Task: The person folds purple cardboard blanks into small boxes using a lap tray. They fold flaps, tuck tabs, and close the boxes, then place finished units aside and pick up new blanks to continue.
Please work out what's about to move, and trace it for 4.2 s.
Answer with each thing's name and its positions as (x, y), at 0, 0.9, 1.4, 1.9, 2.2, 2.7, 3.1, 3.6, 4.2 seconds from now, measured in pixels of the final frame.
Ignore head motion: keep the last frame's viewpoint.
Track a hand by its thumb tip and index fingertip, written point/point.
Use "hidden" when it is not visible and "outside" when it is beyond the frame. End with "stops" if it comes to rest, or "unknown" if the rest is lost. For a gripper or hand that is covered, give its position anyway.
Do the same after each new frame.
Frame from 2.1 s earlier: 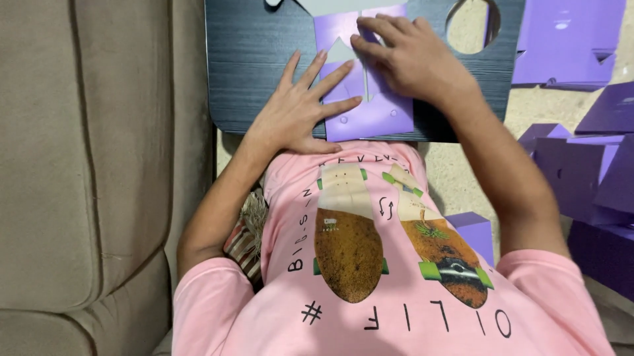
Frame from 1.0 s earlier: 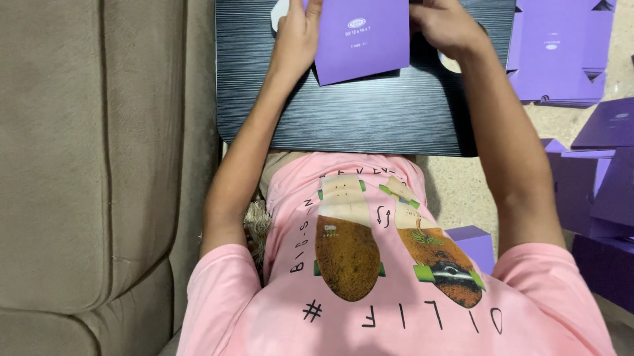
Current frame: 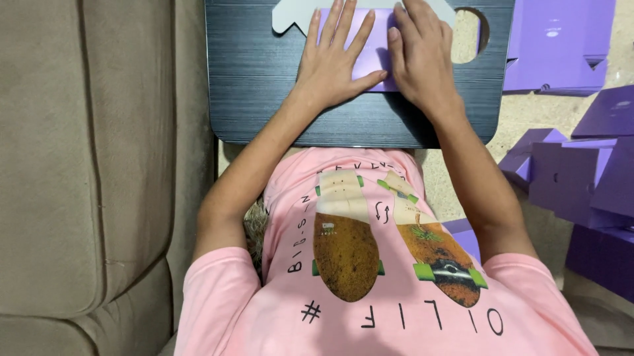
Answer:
purple cardboard box blank: (365, 42) (372, 47) (368, 46) (369, 57) (360, 78) (358, 84) (358, 83) (356, 83) (356, 75)
left hand: (386, 73)/(373, 13) (379, 59)/(380, 14) (379, 64)/(378, 16) (328, 28)/(343, 22) (336, 85)/(371, 91) (370, 132)/(379, 102) (367, 134)/(379, 101) (372, 129)/(379, 98) (394, 99)/(376, 86)
right hand: (391, 35)/(393, 13) (377, 51)/(385, 11) (381, 54)/(392, 11) (404, 72)/(433, 39) (397, 143)/(390, 142) (392, 157)/(379, 153) (392, 159)/(380, 156) (401, 152)/(382, 153) (447, 27)/(464, 3)

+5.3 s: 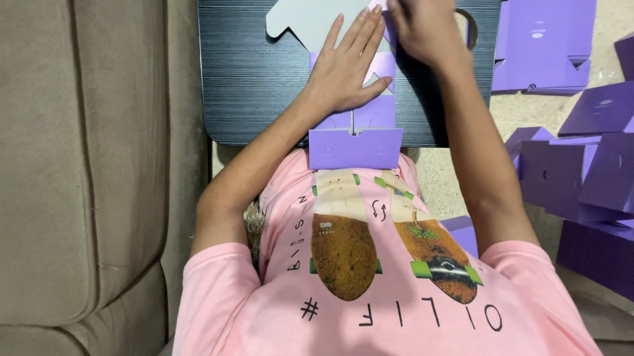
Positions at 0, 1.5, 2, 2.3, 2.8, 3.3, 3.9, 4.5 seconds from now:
purple cardboard box blank: (353, 71) (353, 76) (355, 79) (355, 79) (355, 80) (358, 79) (357, 84) (362, 60)
left hand: (391, 79)/(383, 20) outside unknown
right hand: (387, 5)/(390, 10) (386, 10)/outside (382, 15)/(386, 8) unknown

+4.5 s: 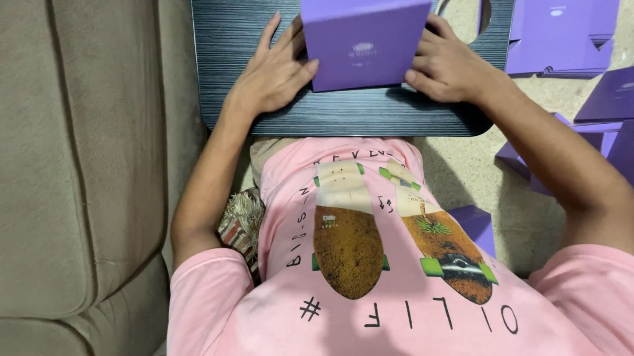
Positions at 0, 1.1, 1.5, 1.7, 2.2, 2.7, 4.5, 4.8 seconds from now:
purple cardboard box blank: (364, 44) (365, 47) (357, 69) (357, 70) (364, 50) (361, 46) (352, 60) (353, 59)
left hand: (321, 72)/(332, 43) (336, 93)/(320, 18) (328, 99)/(327, 34) (329, 100)/(336, 37) (329, 82)/(314, 71) (322, 67)/(314, 77) (330, 104)/(329, 47) (351, 71)/(329, 47)
right hand: (403, 76)/(406, 70) (411, 41)/(410, 9) (390, 139)/(367, 117) (391, 142)/(366, 122) (400, 45)/(384, 43) (389, 32)/(412, 24) unknown

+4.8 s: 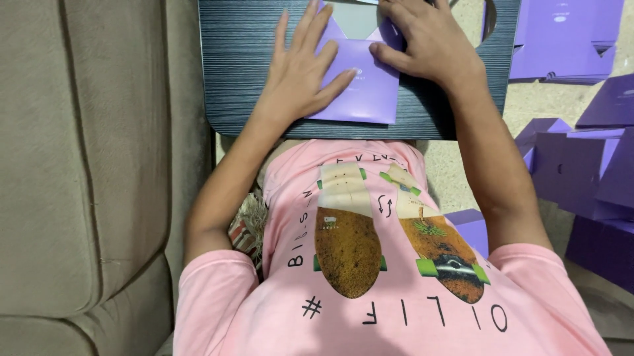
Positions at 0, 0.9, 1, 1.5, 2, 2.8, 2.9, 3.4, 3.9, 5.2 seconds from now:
purple cardboard box blank: (357, 61) (353, 59) (352, 64) (365, 82) (365, 94) outside outside (401, 14) (393, 14) (397, 12)
left hand: (354, 73)/(333, 49) (362, 35)/outside (350, 28)/(352, 8) (351, 88)/(352, 98) (352, 111)/(368, 102) (317, 70)/(321, 69) (291, 52)/(297, 60) (293, 69)/(298, 26) (315, 53)/(312, 29) (287, 51)/(294, 32)
right hand: (373, 49)/(383, 14) (371, 38)/outside (383, 35)/outside (395, 26)/(400, 7) (404, 35)/(409, 26) outside outside (457, 41)/(455, 38) (324, 135)/(322, 138) (343, 49)/(346, 30)

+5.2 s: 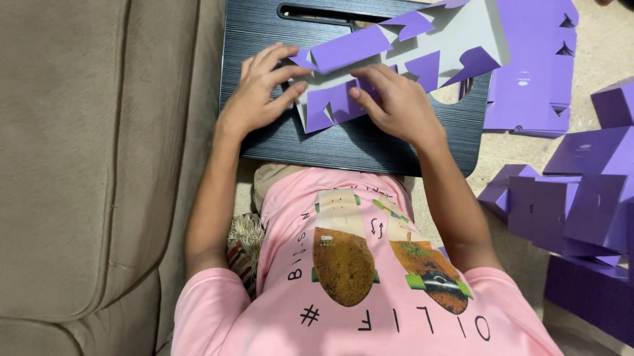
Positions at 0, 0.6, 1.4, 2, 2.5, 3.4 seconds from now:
purple cardboard box blank: (396, 64) (380, 68) (374, 79) (378, 77) (383, 78) (393, 81)
left hand: (304, 87)/(310, 74) (304, 77)/(292, 32) (314, 117)/(316, 70) (335, 130)/(319, 122) (292, 87)/(280, 89) (310, 95)/(304, 76)
right hand: (352, 89)/(354, 75) (403, 71)/(411, 55) (427, 45)/(410, 23) (446, 92)/(439, 83) (515, 55)/(519, 41) (493, 76)/(504, 46)

